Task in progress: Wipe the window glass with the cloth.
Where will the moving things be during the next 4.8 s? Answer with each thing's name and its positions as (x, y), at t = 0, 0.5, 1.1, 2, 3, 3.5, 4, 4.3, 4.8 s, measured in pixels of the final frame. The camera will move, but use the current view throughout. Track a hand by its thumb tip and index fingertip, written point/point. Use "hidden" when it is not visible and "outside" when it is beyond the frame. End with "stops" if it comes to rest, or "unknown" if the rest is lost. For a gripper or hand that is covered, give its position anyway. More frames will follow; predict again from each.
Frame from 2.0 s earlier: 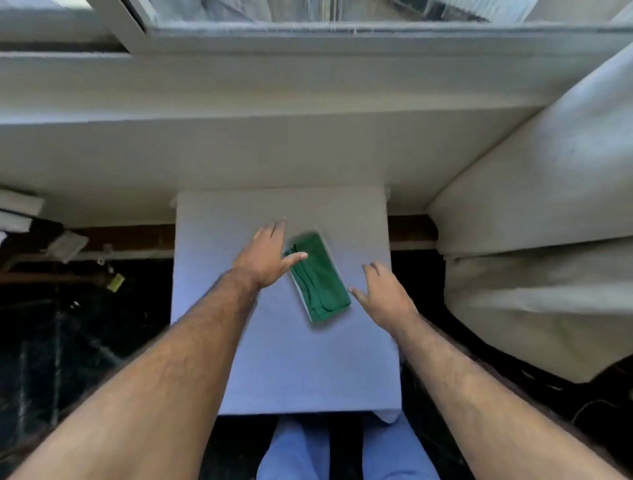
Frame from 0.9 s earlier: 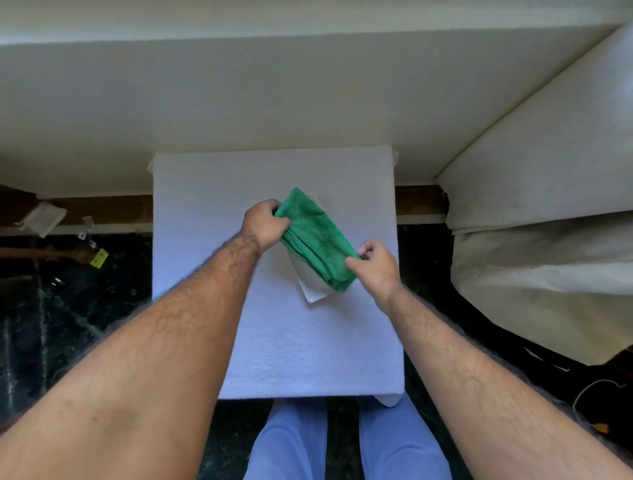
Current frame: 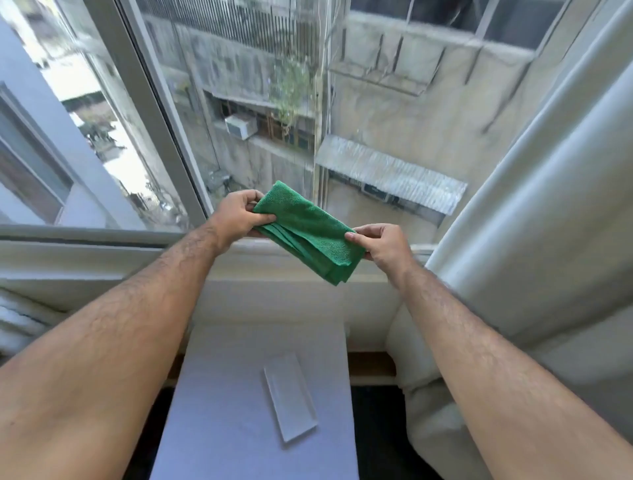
folded green cloth: (310, 233) (299, 33) outside outside outside outside outside outside outside
left hand: (273, 222)/(272, 211) outside outside outside outside outside outside outside outside
right hand: (345, 240)/(349, 237) (369, 68)/(367, 61) outside outside outside outside outside outside outside

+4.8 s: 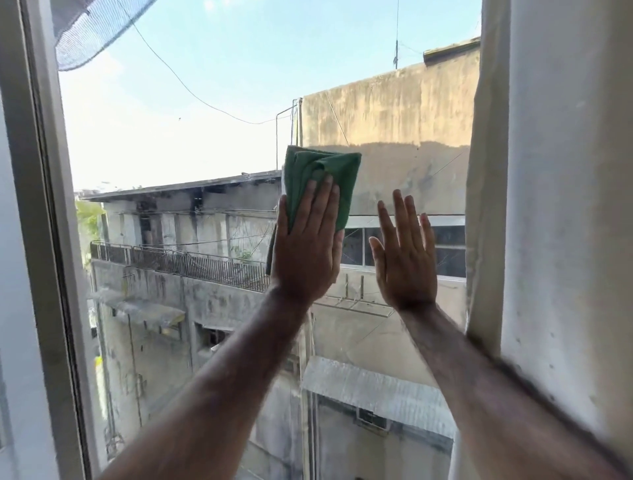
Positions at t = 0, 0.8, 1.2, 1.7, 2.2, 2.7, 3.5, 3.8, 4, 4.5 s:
folded green cloth: (314, 206) (299, 271) (152, 267) (187, 310) (256, 243) (154, 168) (167, 158) (283, 227) (237, 267) (240, 278)
left hand: (338, 225)/(327, 188) (320, 295)/(310, 258) (187, 276)/(154, 249) (222, 332)/(203, 295) (286, 276)/(271, 234) (204, 175)/(164, 151) (216, 165)/(174, 144) (307, 259)/(296, 219) (272, 287)/(249, 250) (244, 250)/(233, 228)

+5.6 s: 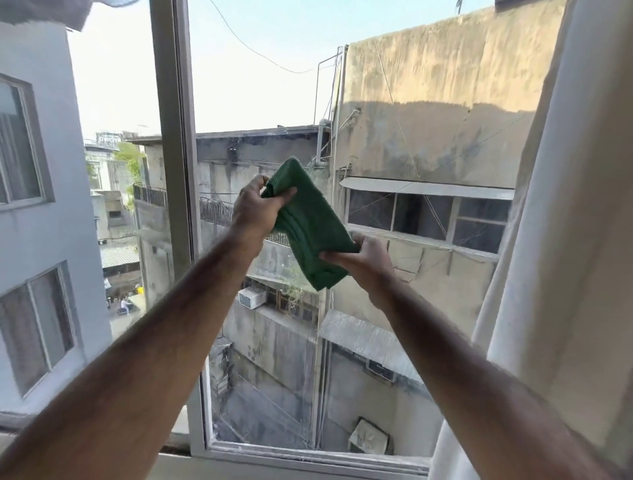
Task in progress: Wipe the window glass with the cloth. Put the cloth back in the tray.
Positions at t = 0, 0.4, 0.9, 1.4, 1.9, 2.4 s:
folded green cloth: (309, 224) (288, 297) (283, 441) outside outside outside
left hand: (294, 189)/(273, 181) (248, 276)/(245, 280) (247, 429)/(242, 427) outside outside outside
right hand: (320, 257)/(330, 243) (322, 303)/(322, 298) (313, 460)/(315, 443) outside outside outside

